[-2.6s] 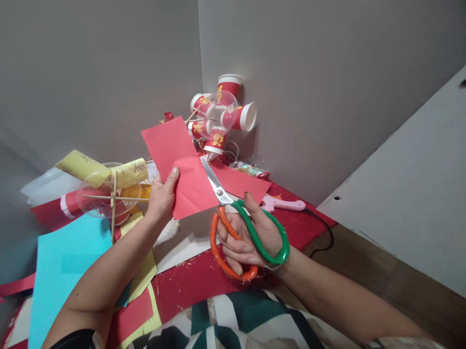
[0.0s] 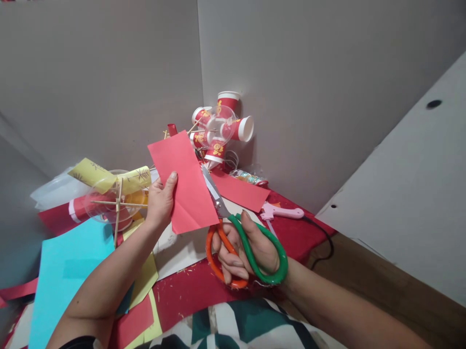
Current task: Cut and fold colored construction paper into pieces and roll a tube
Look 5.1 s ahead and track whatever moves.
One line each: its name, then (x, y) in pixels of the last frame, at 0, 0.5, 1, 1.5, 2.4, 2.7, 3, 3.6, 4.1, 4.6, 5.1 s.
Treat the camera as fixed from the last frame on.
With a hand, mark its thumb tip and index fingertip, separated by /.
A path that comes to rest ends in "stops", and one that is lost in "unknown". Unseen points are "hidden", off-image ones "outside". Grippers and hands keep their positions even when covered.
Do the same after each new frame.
scissors with green and orange handles: (232, 225) (242, 220) (235, 217) (232, 215) (234, 215) (236, 215) (240, 215) (236, 211) (233, 213) (234, 213) (238, 211)
folded red paper sheet: (183, 183) (185, 184) (188, 186) (188, 186) (190, 188) (191, 190) stops
left hand: (178, 172)/(180, 171) (180, 172)/(182, 172) (183, 175)/(184, 176) (180, 177)/(184, 177) (181, 177)/(185, 176) (183, 177)/(186, 178) (183, 179)/(187, 177) (182, 180)/(187, 179) stops
right hand: (240, 209)/(216, 249) (245, 200)/(232, 247) (238, 202)/(219, 241) (237, 199)/(217, 239) (241, 198)/(220, 240) (241, 196)/(225, 240) (246, 195)/(229, 241) (238, 194)/(223, 240) (235, 197)/(223, 241) (239, 199)/(224, 241) (244, 197)/(226, 234)

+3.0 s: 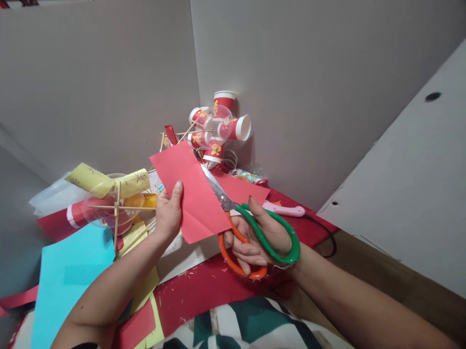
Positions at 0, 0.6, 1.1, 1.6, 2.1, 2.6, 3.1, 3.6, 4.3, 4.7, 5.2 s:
left hand: (181, 181)/(185, 179) (180, 182)/(185, 181) (181, 183)/(185, 182) (182, 183)/(186, 183) (183, 184)/(187, 183) (186, 186)/(189, 185) stops
right hand: (245, 195)/(229, 243) (237, 194)/(222, 242) (234, 198)/(223, 244) (237, 200)/(224, 243) (242, 198)/(225, 235) (244, 198)/(221, 235) (239, 196)/(225, 240) (236, 197)/(232, 243) (236, 196)/(228, 238) (241, 198)/(230, 234) (242, 195)/(231, 231)

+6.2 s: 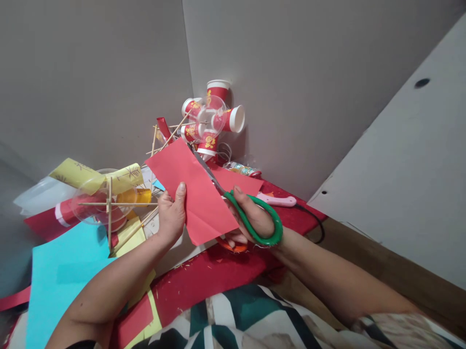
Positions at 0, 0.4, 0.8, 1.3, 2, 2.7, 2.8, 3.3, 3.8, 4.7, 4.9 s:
scissors with green and orange handles: (230, 198) (231, 198) (232, 196) (230, 196) (230, 194) (230, 190) (230, 190) (231, 191) (229, 188) (226, 186) (225, 184)
left hand: (183, 182)/(187, 180) (183, 181)/(187, 182) (187, 183)/(189, 185) (186, 183)/(188, 184) (188, 184)/(190, 186) (189, 186)/(192, 189) (189, 187)/(192, 188) (190, 186)/(192, 188) (191, 188)/(192, 190) (191, 187)/(192, 189) (194, 189)/(195, 190)
right hand: (232, 186)/(224, 227) (234, 186)/(228, 220) (234, 180)/(223, 216) (230, 183)/(227, 215) (233, 177)/(224, 208) (236, 170)/(220, 212) (237, 170)/(222, 211) (235, 171)/(220, 212) (238, 170)/(224, 205) (233, 168)/(223, 203) (231, 165)/(225, 200)

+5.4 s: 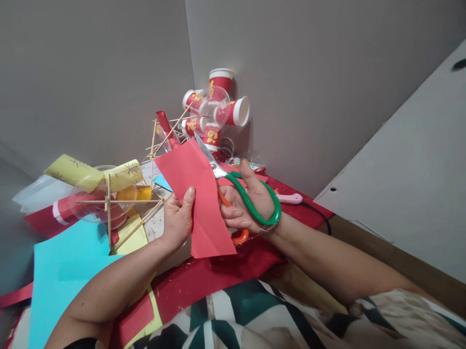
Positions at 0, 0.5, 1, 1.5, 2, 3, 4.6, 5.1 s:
scissors with green and orange handles: (229, 182) (233, 179) (258, 174) (242, 187) (244, 188) (199, 234) (40, 316) (29, 306)
folded red paper sheet: (197, 197) (201, 198) (148, 153) (176, 193) (204, 191) (208, 195) stops
left hand: (195, 187)/(197, 189) (198, 189)/(200, 189) (141, 156)/(141, 156) (165, 187)/(168, 190) (185, 185)/(184, 189) (194, 237)/(198, 248) (59, 285)/(43, 305) (54, 277)/(33, 299)
right hand: (237, 163)/(226, 199) (241, 157)/(230, 201) (240, 185)/(254, 191) (238, 195)/(244, 193) (235, 205)/(243, 201) (203, 246)/(207, 236) (171, 267)/(172, 270) (191, 246)/(195, 250)

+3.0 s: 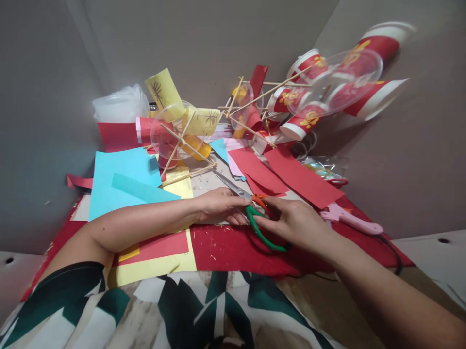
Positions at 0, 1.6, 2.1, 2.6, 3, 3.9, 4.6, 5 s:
scissors with green and orange handles: (251, 204) (100, 199) (90, 189) (88, 188) (90, 193) stops
small light blue paper piece: (142, 196) (142, 196) (142, 196) (142, 196) (142, 196) (156, 184) (234, 184) (239, 187)
left hand: (257, 202)/(252, 214) (119, 184)/(107, 192) (113, 177)/(96, 185) (108, 180)/(93, 183) (109, 176)/(106, 166) (124, 174)/(124, 173) (214, 182)/(214, 177) (238, 220)/(252, 209)
right hand: (254, 215)/(256, 209) (226, 216)/(220, 219) (248, 209)/(245, 214) (230, 219)/(226, 223) (232, 221)/(228, 227) (235, 223)/(230, 226) (248, 177)/(247, 177) (250, 181)/(249, 178)

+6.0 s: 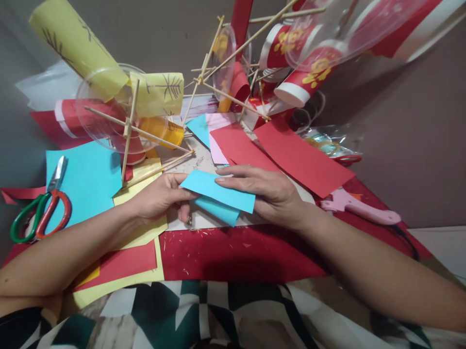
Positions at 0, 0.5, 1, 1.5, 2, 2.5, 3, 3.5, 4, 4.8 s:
small light blue paper piece: (217, 196) (219, 192) (216, 193) (206, 167) (210, 166) (211, 174) stops
left hand: (207, 196)/(203, 197) (200, 192)/(206, 190) (202, 186)/(207, 190) (190, 169)/(193, 167) (197, 173)/(201, 171) (198, 175)/(188, 190) (192, 173)/(187, 195) (198, 180)/(202, 182) (201, 181)/(207, 177) (204, 181)/(209, 177)
right hand: (238, 191)/(214, 185) (235, 190)/(214, 184) (236, 186)/(212, 180) (229, 198)/(221, 179) (231, 178)/(236, 188) (230, 175)/(245, 180) (230, 177)/(239, 181) (230, 178)/(231, 179) (229, 181)/(228, 182) (228, 180)/(227, 184)

